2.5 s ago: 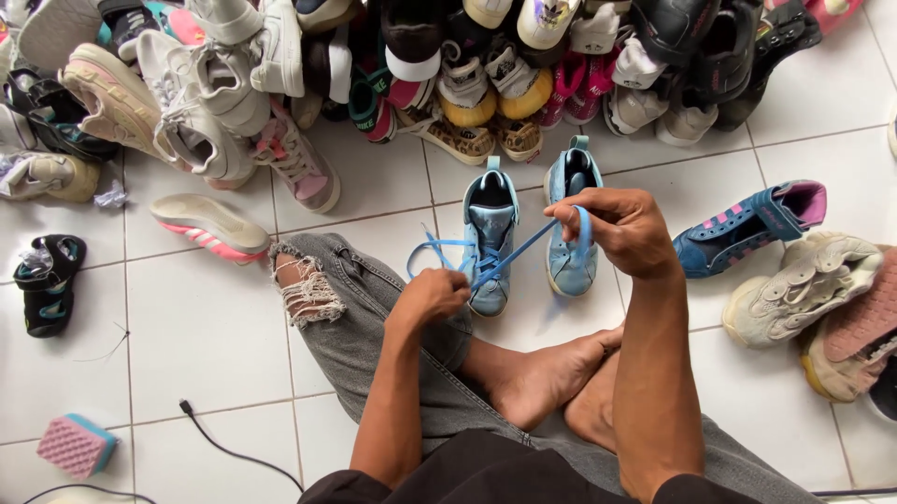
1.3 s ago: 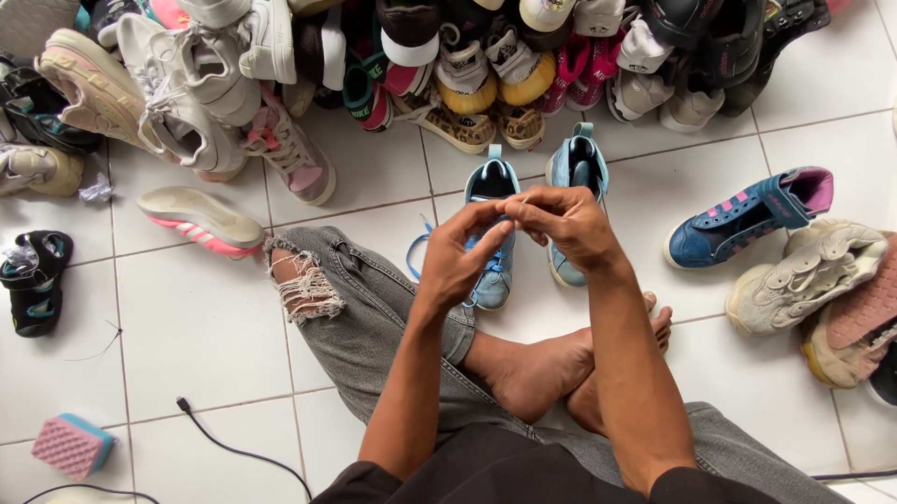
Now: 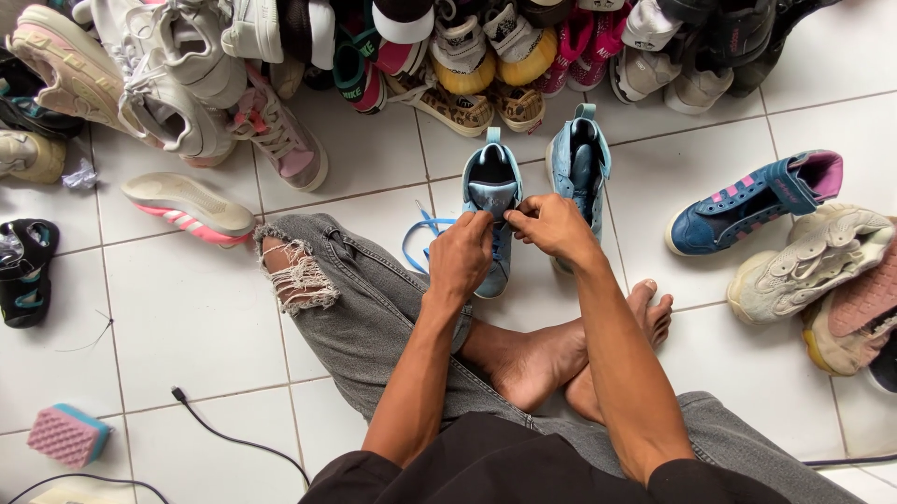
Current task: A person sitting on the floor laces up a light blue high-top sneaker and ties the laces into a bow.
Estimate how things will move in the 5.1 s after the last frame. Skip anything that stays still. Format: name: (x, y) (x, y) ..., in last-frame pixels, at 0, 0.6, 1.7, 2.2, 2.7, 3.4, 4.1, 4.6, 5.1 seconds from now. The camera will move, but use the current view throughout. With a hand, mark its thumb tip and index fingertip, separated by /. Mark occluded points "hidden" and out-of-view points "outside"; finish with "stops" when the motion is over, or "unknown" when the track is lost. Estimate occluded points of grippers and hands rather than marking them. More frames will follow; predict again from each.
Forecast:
blue shoelace: (469, 235) (472, 235) (495, 228) (492, 234) (512, 232) (499, 240) stops
left hand: (486, 225)/(494, 224) (493, 225)/(503, 223) (500, 229)/(503, 218) (501, 232)/(506, 224) (502, 232)/(506, 224) (493, 225)/(499, 212) (482, 221)/(494, 211) (474, 230)/(477, 218) (473, 229)/(474, 226)
right hand: (500, 217)/(513, 225) (506, 218)/(513, 227) (567, 238)/(568, 238) (524, 237)/(532, 247) (616, 242)/(625, 257) (520, 233)/(535, 240) (595, 209)/(597, 225) (522, 233)/(532, 240) (573, 249)/(587, 254)

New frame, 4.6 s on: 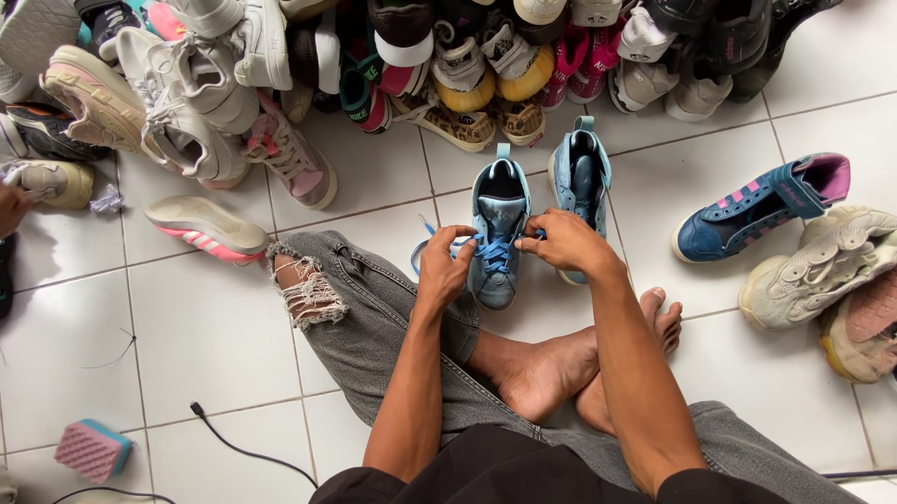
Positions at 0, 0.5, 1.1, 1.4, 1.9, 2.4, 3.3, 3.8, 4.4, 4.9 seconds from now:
light blue high-top sneaker: (499, 231) (501, 232) (501, 232) (500, 231) (498, 230) (496, 228) (487, 221) stops
left hand: (474, 241)/(477, 229) (472, 240)/(474, 237) (481, 242)/(478, 234) (477, 239)/(477, 232) (477, 238)/(476, 232) (474, 235)/(474, 229) (469, 233)/(464, 221) (498, 236)/(501, 225) (485, 223)/(495, 206) (481, 220)/(497, 219)
right hand: (520, 242)/(530, 248) (570, 256)/(584, 261) (518, 246)/(525, 247) (520, 243)/(531, 252) (523, 250)/(531, 261) (519, 247)/(534, 254) (513, 243)/(523, 258) (521, 230)/(508, 217) (548, 265)/(549, 274) (545, 262)/(543, 267)

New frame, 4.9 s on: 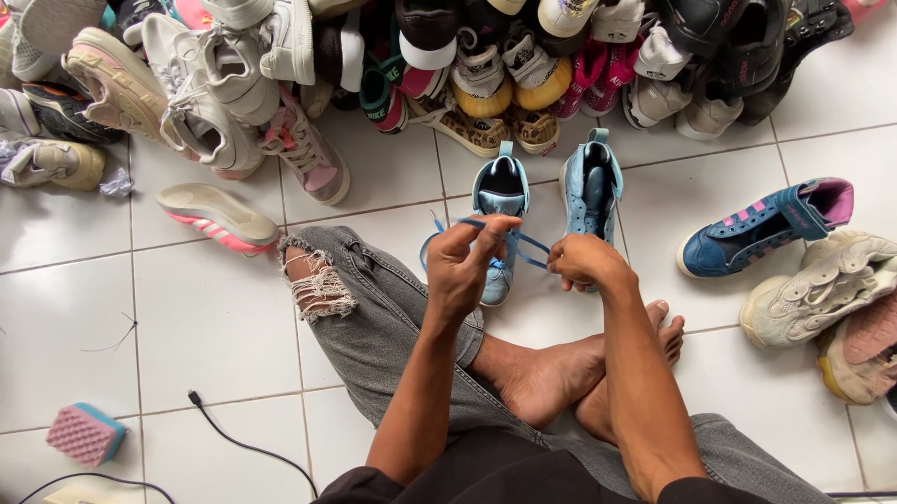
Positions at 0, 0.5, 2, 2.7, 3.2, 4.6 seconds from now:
blue shoelace: (505, 241) (492, 243) (487, 240) (490, 243) (492, 244) (475, 232)
left hand: (502, 222)/(518, 222) (539, 250)/(532, 279) (489, 230)/(481, 219) (494, 238)/(487, 224) (479, 228)/(483, 224) (479, 226)/(484, 224)
right hand: (554, 270)/(551, 274) (515, 241)/(506, 228) (505, 225)/(503, 224) (500, 226)/(494, 225) (500, 228)/(495, 218) (494, 230)/(494, 222)

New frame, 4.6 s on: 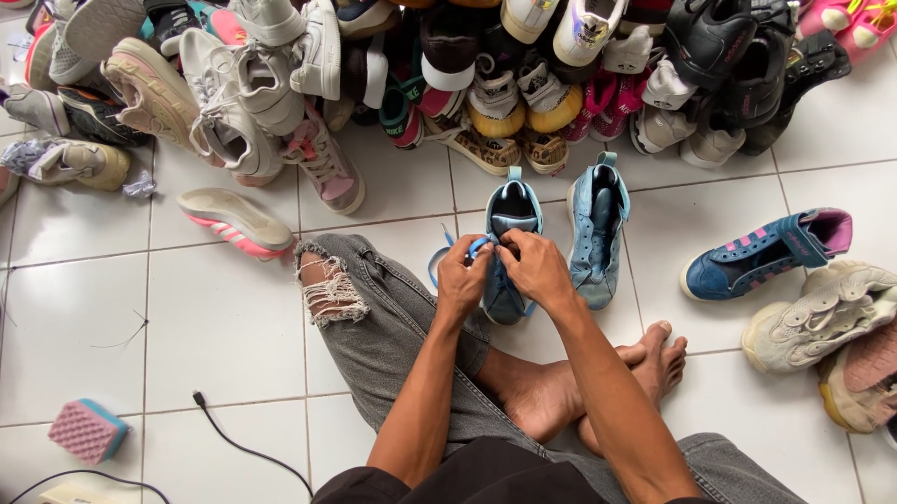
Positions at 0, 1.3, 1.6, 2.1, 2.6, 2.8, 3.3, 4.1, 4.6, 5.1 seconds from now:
blue shoelace: (482, 249) (486, 258) (475, 255) (488, 258) (484, 262) (483, 262) (478, 259) (479, 258) (510, 255) (519, 252)
left hand: (486, 243)/(491, 242) (484, 247)/(487, 240) (429, 233)/(432, 232) (497, 250)/(485, 240) (473, 242)/(471, 239) (469, 241)/(467, 237) (465, 236)/(463, 232) (485, 272)/(476, 267) (529, 261)/(540, 245) (530, 234)/(546, 209)
right hand: (500, 248)/(500, 240) (522, 252)/(531, 258) (521, 253)/(527, 268) (524, 243)/(533, 258) (525, 241)/(538, 257) (524, 241)/(540, 258) (523, 244)/(538, 261) (510, 257)/(513, 264) (499, 267)/(498, 238) (524, 265)/(519, 263)

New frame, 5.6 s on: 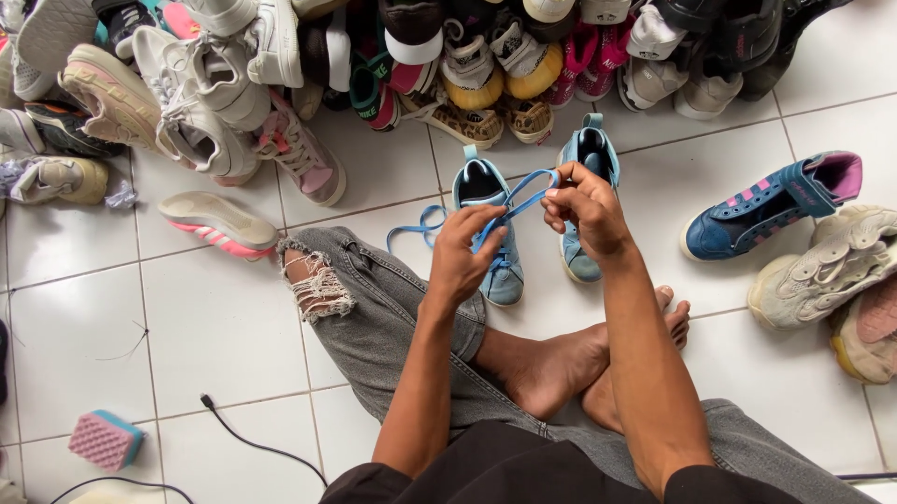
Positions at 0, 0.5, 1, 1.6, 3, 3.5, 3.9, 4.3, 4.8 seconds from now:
blue shoelace: (500, 221) (492, 222) (491, 243) (483, 243) (473, 243) (473, 242) (473, 242) (484, 241) (490, 238)
left hand: (503, 228)/(506, 206) (519, 230)/(525, 231) (464, 266)/(467, 277) (489, 224)/(502, 219) (486, 228)/(490, 222) (491, 228)/(496, 222) (494, 227)/(502, 222) (494, 234)/(498, 221) (483, 232)/(488, 220)
right hand: (549, 192)/(550, 189) (525, 203)/(529, 190) (591, 153)/(592, 146) (484, 265)/(471, 263) (501, 221)/(512, 217) (509, 220)/(509, 214) (510, 221)/(511, 215) (537, 226)/(537, 225) (531, 231)/(537, 216)

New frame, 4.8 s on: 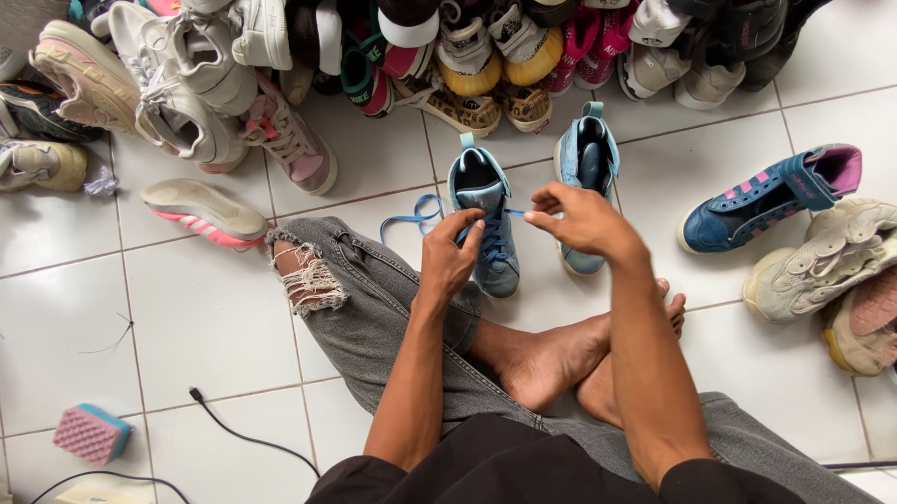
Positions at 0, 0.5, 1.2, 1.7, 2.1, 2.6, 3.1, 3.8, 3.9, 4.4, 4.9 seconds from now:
light blue high-top sneaker: (484, 220) (482, 220) (485, 219) (488, 222) (520, 230) (522, 228) (500, 220) (495, 214) (496, 212) stops
blue shoelace: (486, 227) (485, 227) (489, 221) (491, 226) (512, 232) (516, 238) (499, 232) (494, 227) (495, 226) (513, 232) (505, 225)
left hand: (479, 221)/(484, 209) (476, 221)/(481, 208) (466, 220)/(477, 206) (466, 221)/(479, 207) (472, 222)/(483, 212) (501, 226)/(500, 220) (479, 215)/(479, 213) (471, 211)/(472, 209) (470, 211)/(470, 209) (521, 229)/(510, 215) (488, 225)/(502, 219)
right hand: (529, 220)/(534, 205) (526, 225)/(532, 227) (528, 210)/(533, 201) (533, 217)/(543, 227) (559, 184)/(563, 205) (540, 235)/(559, 237) (523, 221)/(532, 225) (524, 217)/(525, 221) (527, 215)/(528, 220) (532, 241)/(531, 261) (527, 222)/(521, 206)

